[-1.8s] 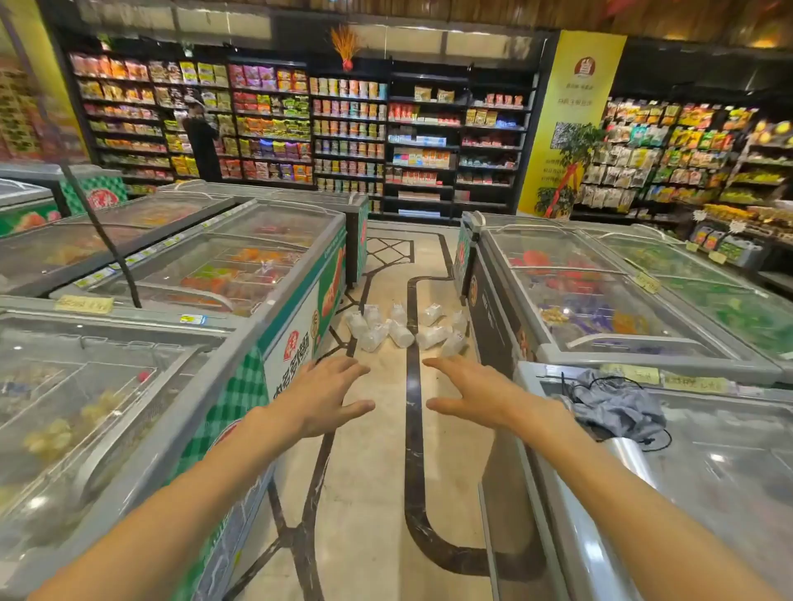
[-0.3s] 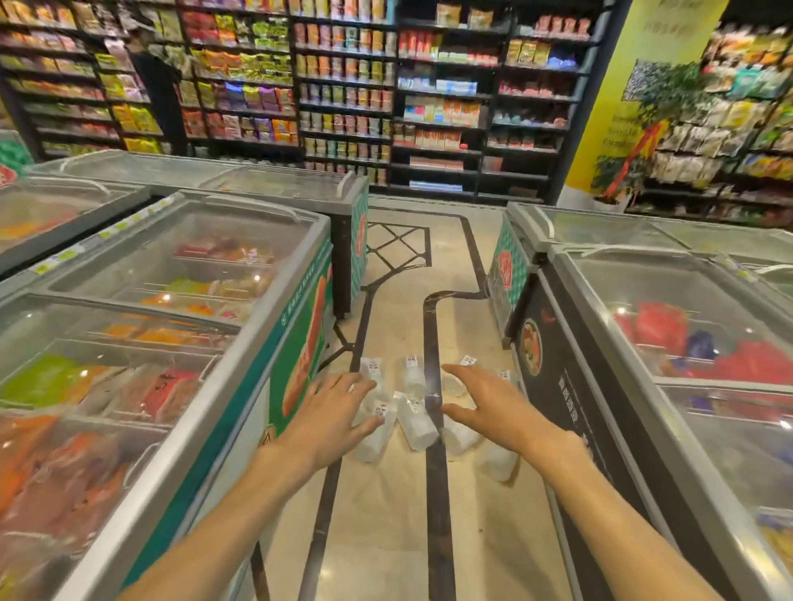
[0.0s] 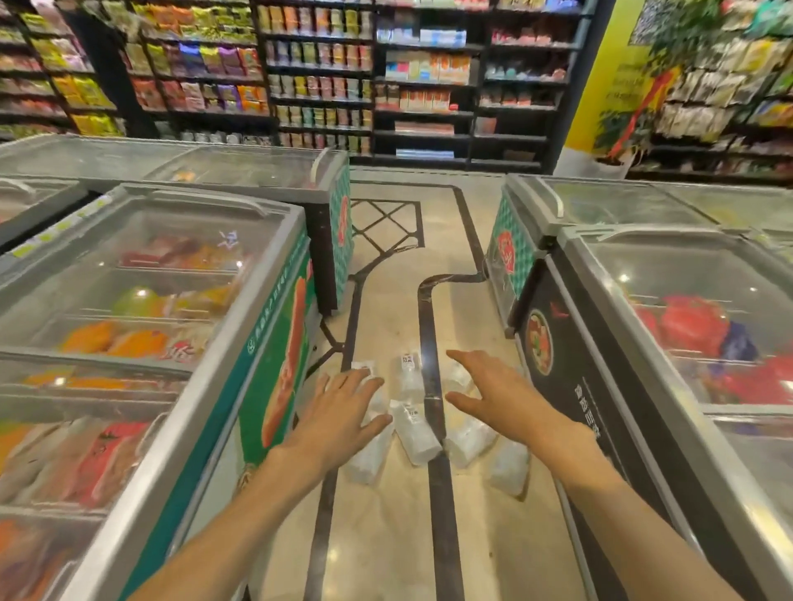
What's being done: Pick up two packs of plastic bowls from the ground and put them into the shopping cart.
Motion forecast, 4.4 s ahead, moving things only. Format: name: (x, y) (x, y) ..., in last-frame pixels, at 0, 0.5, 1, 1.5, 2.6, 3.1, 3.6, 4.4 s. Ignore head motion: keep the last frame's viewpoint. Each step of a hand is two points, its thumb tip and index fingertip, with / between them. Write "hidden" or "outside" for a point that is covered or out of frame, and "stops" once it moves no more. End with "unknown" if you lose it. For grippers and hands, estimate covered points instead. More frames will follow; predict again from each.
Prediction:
clear pack of plastic bowls: (369, 456) (369, 456) (369, 456) (369, 450) (368, 454) (381, 384) (457, 282) (774, 525)
clear pack of plastic bowls: (415, 432) (415, 432) (415, 432) (415, 432) (410, 429) (432, 371) (514, 290) outside
left hand: (392, 411)/(384, 372) (402, 336)/(390, 327) (389, 407)/(370, 391) (386, 450)/(366, 424) (382, 442)/(357, 423) (395, 375)/(372, 350) (468, 283)/(456, 241) (774, 555)/outside
right hand: (447, 393)/(449, 349) (440, 321)/(442, 304) (413, 382)/(416, 365) (410, 426)/(413, 409) (400, 429)/(416, 408) (422, 367)/(444, 345) (502, 280)/(542, 262) outside

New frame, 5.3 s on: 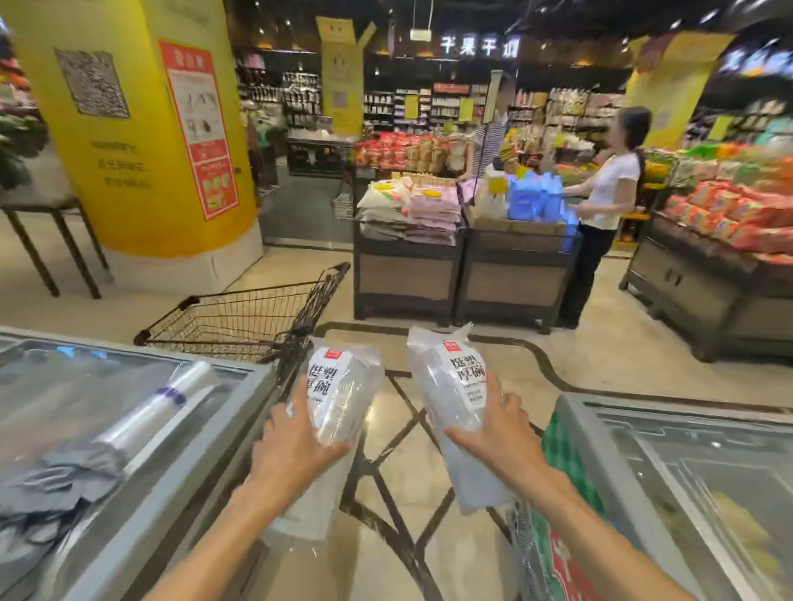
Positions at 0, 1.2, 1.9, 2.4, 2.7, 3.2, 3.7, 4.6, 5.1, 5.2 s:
clear pack of plastic bowls: (326, 436) (391, 225) (299, 204) (260, 207) (248, 228) (256, 276) (247, 318) (258, 357) stops
clear pack of plastic bowls: (461, 416) (440, 217) (331, 185) (259, 188) (230, 200) (220, 246) (215, 286) (226, 331) (235, 342) (236, 343)
left hand: (357, 446)/(301, 369) (405, 223)/(382, 197) (308, 199)/(277, 190) (257, 215)/(226, 213) (237, 241)/(219, 251) (245, 289)/(252, 300) (238, 329)/(252, 334) (246, 365)/(264, 374) stops
right hand: (442, 431)/(492, 366) (430, 220)/(451, 202) (327, 190)/(329, 175) (256, 200)/(238, 184) (228, 218)/(196, 205) (225, 269)/(185, 264) (226, 303)/(188, 302) (240, 345)/(206, 347) (252, 360)/(218, 357) (253, 360)/(220, 357)

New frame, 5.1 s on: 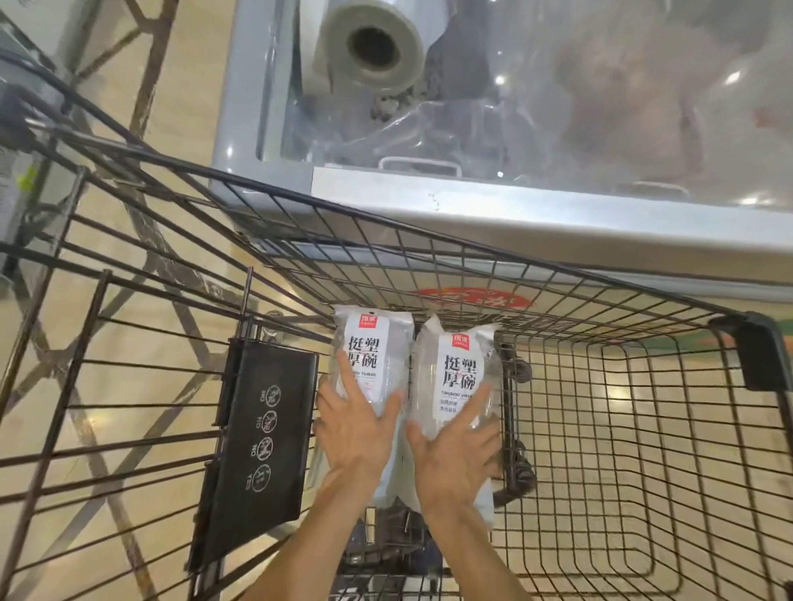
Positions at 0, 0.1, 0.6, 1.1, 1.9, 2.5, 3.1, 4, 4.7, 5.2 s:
clear pack of plastic bowls: (367, 400) (366, 400) (361, 398) (311, 501) (311, 501) hidden hidden hidden hidden hidden
clear pack of plastic bowls: (454, 415) (448, 415) (444, 408) (450, 587) (450, 587) hidden hidden hidden hidden hidden
left hand: (397, 389)/(335, 352) (394, 389)/(333, 353) (392, 389)/(324, 350) (379, 368)/(359, 291) unknown
right hand: (404, 416)/(496, 388) (402, 422)/(490, 392) (395, 416)/(486, 385) (464, 380)/(480, 326) unknown

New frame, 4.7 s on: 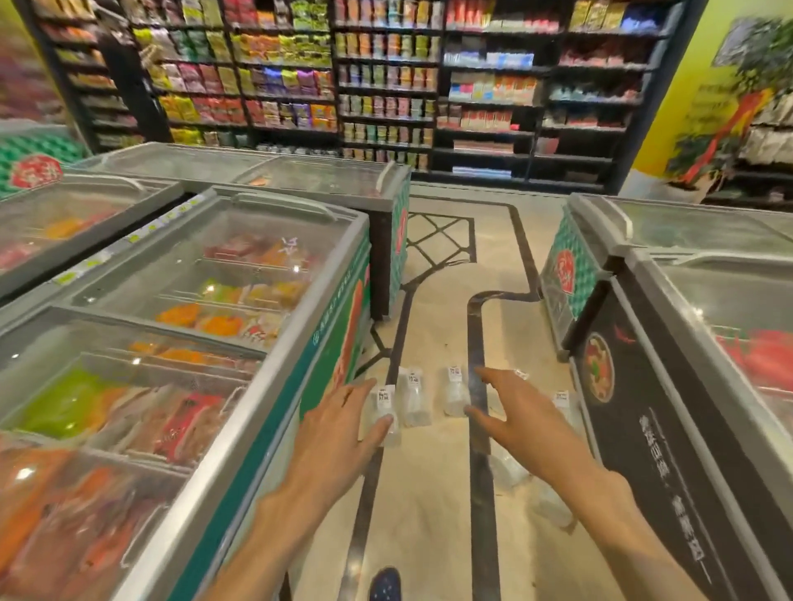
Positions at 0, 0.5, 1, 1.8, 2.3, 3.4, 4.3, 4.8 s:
clear pack of plastic bowls: (387, 414) (387, 414) (387, 414) (381, 412) (372, 413) (400, 333) (532, 254) (682, 419)
clear pack of plastic bowls: (415, 397) (415, 397) (415, 397) (415, 397) (413, 395) (441, 336) (585, 309) outside
left hand: (390, 414)/(374, 375) (404, 297)/(391, 287) (398, 317)/(385, 317) (400, 407)/(372, 396) (386, 407)/(362, 394) (413, 328)/(390, 310) (532, 252)/(542, 224) (683, 415)/(781, 386)
right hand: (465, 405)/(472, 364) (436, 288)/(440, 273) (421, 296)/(423, 287) (414, 386)/(417, 378) (401, 388)/(423, 376) (430, 320)/(453, 307) (562, 266)/(633, 279) (724, 496)/outside

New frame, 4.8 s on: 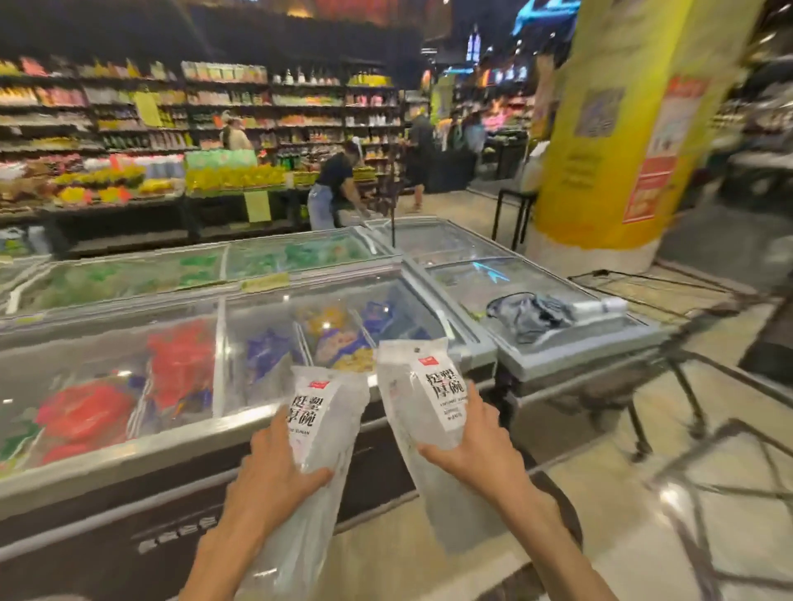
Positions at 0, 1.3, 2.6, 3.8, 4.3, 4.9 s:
clear pack of plastic bowls: (309, 477) outside outside (702, 234) (646, 252) (606, 295)
clear pack of plastic bowls: (439, 440) outside outside (671, 222) (618, 244) (595, 274)
left hand: (339, 471)/(287, 403) outside outside (694, 234)/(687, 231) (637, 253)/(640, 255) (597, 292)/(605, 298)
right hand: (417, 445)/(471, 377) outside outside (680, 222)/(655, 211) (625, 244)/(602, 236) (610, 270)/(587, 269)

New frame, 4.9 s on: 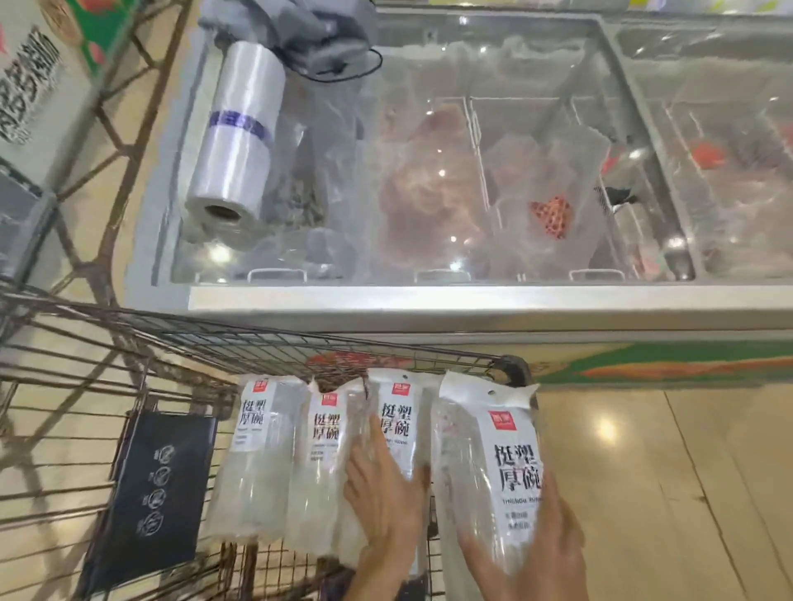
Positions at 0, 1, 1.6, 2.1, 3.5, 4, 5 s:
clear pack of plastic bowls: (394, 465) (382, 456) (372, 450) (329, 550) hidden hidden hidden
clear pack of plastic bowls: (489, 489) (455, 456) (443, 450) (430, 571) hidden hidden hidden
left hand: (426, 459)/(364, 413) (410, 444)/(360, 416) (393, 447)/(363, 414) (250, 457)/(241, 388) unknown
right hand: (454, 530)/(528, 468) (416, 462)/(482, 428) (411, 457)/(473, 417) (352, 461)/(367, 401) unknown

